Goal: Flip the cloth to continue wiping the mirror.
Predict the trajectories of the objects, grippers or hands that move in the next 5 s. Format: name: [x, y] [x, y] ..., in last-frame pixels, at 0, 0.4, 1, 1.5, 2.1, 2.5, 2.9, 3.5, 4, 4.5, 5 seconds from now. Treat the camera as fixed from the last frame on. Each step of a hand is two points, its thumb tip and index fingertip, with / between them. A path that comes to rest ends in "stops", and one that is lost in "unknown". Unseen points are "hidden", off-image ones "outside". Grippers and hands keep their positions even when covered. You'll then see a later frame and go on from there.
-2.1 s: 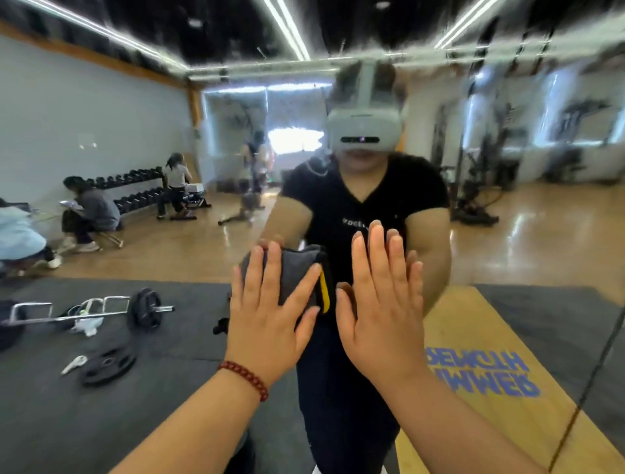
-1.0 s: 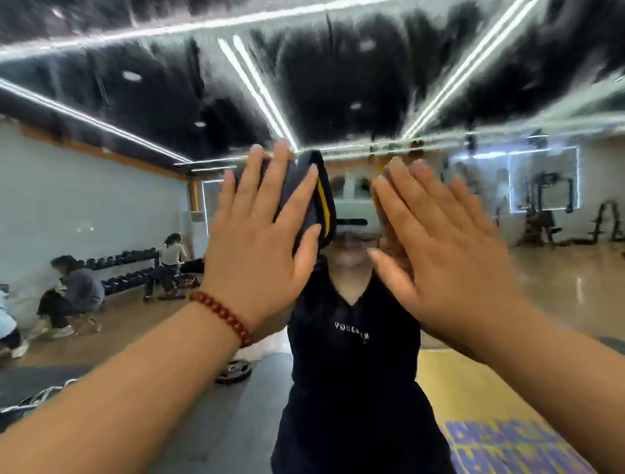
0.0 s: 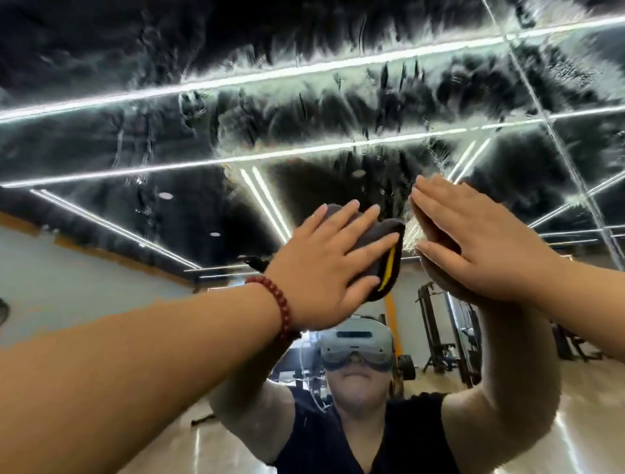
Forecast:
gray cloth with yellow and black trim: [356, 249] [381, 235] [389, 189] [399, 165] [514, 213] [505, 196] [479, 156] [550, 214] [579, 270] [583, 296] [561, 321]
left hand: [378, 278]/[394, 230] [410, 253]/[419, 204] [418, 195]/[418, 154] [432, 168]/[422, 130] [558, 224]/[556, 176] [548, 201]/[550, 155] [518, 160]/[511, 122] [604, 229]/[609, 181] outside outside [603, 356]/[596, 303]
right hand: [417, 245]/[410, 190] [427, 238]/[427, 184] [496, 250]/[515, 187] [524, 232]/[538, 176] [575, 254]/[581, 194] [582, 256]/[588, 194] [592, 260]/[611, 189] [623, 282]/[620, 216] outside outside outside

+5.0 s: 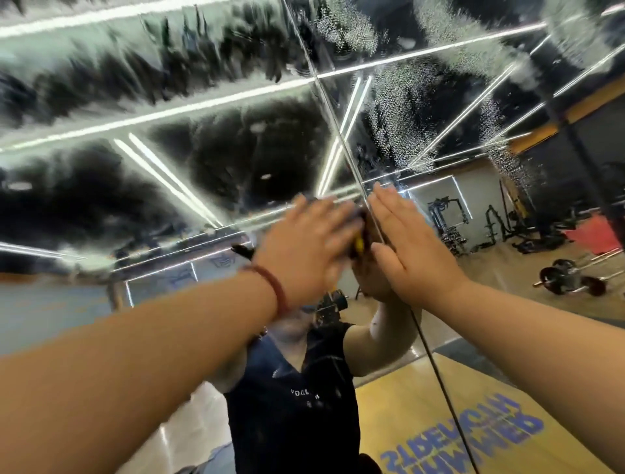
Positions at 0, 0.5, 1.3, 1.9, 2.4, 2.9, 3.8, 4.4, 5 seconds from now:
gray cloth with yellow and black trim: [322, 238] [245, 199] [243, 262] [225, 236] [208, 251] [141, 255] [59, 189] [72, 229] [153, 333]
left hand: [341, 257]/[347, 220] [270, 219]/[275, 178] [250, 281]/[270, 247] [237, 257]/[256, 223] [216, 275]/[235, 242] [161, 278]/[177, 236] [88, 204]/[90, 162] [102, 244]/[105, 200] [178, 360]/[189, 306]
right hand: [373, 242]/[367, 192] [302, 221]/[302, 177] [295, 236]/[298, 190] [266, 229]/[267, 187] [251, 228]/[253, 182] [193, 229]/[198, 183] [197, 232]/[196, 186] [180, 266]/[173, 215] [187, 341]/[187, 280]

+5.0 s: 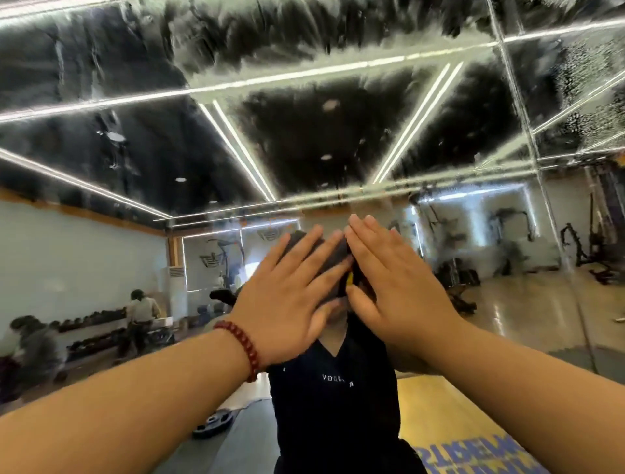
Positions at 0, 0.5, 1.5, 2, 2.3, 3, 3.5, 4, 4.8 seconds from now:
gray cloth with yellow and black trim: [312, 269] [313, 280] [331, 329] [331, 336] [320, 291] [358, 412] [340, 450] [325, 469] outside
left hand: [335, 298]/[346, 251] [328, 307]/[340, 262] [358, 356]/[364, 308] [354, 358]/[350, 309] [350, 311]/[337, 267] [394, 432]/[386, 375] [373, 469]/[365, 409] outside/[347, 433] outside/[337, 438]
right hand: [347, 283]/[346, 226] [358, 288]/[360, 235] [382, 317]/[379, 269] [385, 315]/[381, 273] [389, 321]/[381, 277] [397, 346]/[390, 302] [398, 407]/[395, 354] [392, 473]/[394, 415] outside

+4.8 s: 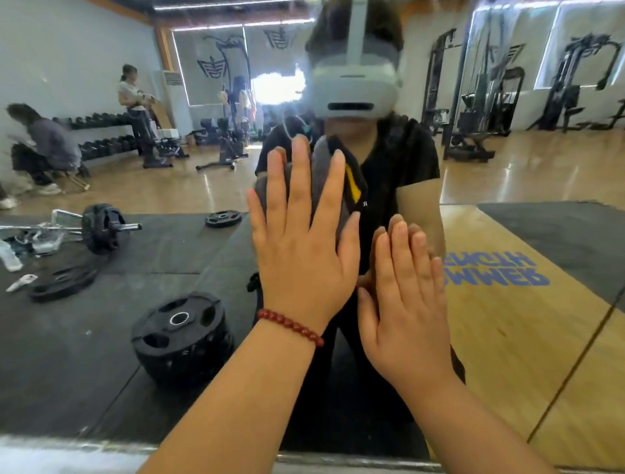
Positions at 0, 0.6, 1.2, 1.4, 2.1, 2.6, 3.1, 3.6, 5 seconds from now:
gray cloth with yellow and black trim: [311, 188] [312, 267] [314, 354] [300, 399] [297, 372] [341, 355] [333, 355] [407, 298] [420, 253]
left hand: [349, 209]/[331, 152] [343, 285]/[333, 244] [345, 373]/[340, 341] [324, 411]/[320, 378] [316, 382]/[291, 362] [368, 378]/[364, 337] [316, 351]/[315, 312] [328, 298]/[350, 260] [323, 271]/[342, 223]
right hand: [369, 282]/[391, 227] [354, 346]/[374, 303] [353, 406]/[366, 360] [361, 415]/[368, 369] [356, 417]/[367, 373] [380, 410]/[391, 369] [334, 381]/[370, 340] [380, 288]/[425, 251] [383, 278]/[364, 234]

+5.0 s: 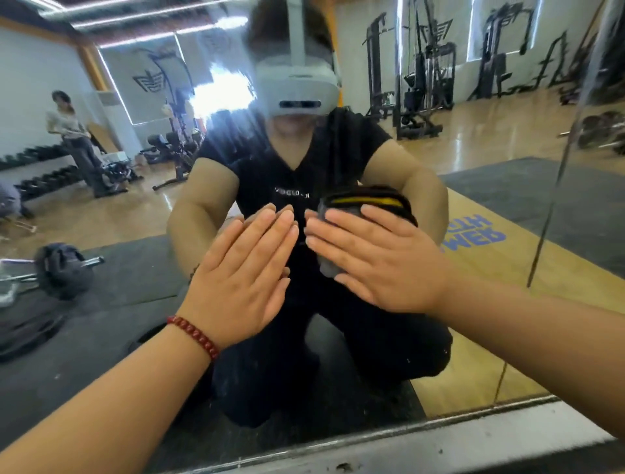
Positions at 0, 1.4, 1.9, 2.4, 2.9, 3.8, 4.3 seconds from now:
gray cloth with yellow and black trim: [365, 230] [349, 81] [411, 83] [470, 93] [495, 95] [490, 273] [483, 280]
left hand: [282, 264]/[289, 215] [275, 154]/[260, 75] [321, 164]/[321, 95] [375, 123]/[377, 30] [381, 153]/[397, 57] [400, 183]/[456, 119] [400, 187]/[450, 127]
right hand: [337, 259]/[312, 222] [314, 128]/[293, 55] [349, 123]/[352, 50] [419, 124]/[443, 50] [439, 130]/[461, 57] [472, 256]/[522, 235] [477, 260]/[522, 250]

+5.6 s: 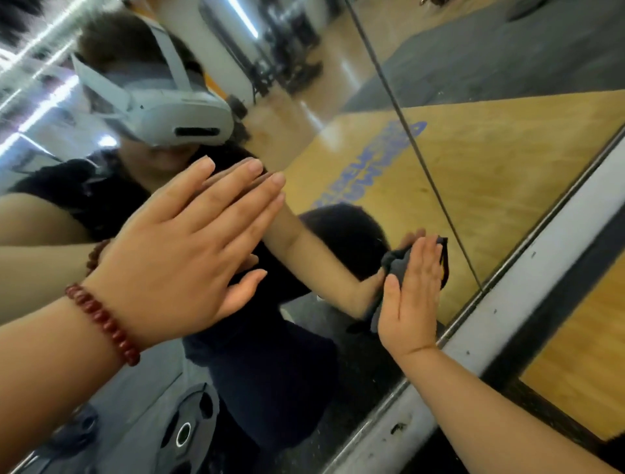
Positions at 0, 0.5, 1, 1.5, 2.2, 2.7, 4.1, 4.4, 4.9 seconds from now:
gray cloth with yellow and black trim: [410, 279] [441, 264] [448, 260] [423, 220] [443, 202] outside hidden hidden hidden
left hand: [259, 257]/[269, 178] [318, 267]/[330, 202] [339, 269]/[348, 209] [346, 267]/[359, 214] [372, 269]/[370, 214] [439, 471]/[408, 316] unknown
right hand: [392, 269]/[425, 235] [439, 244]/[467, 224] [445, 235]/[483, 225] [399, 217]/[431, 183] [429, 210]/[434, 162] outside/[553, 200] unknown

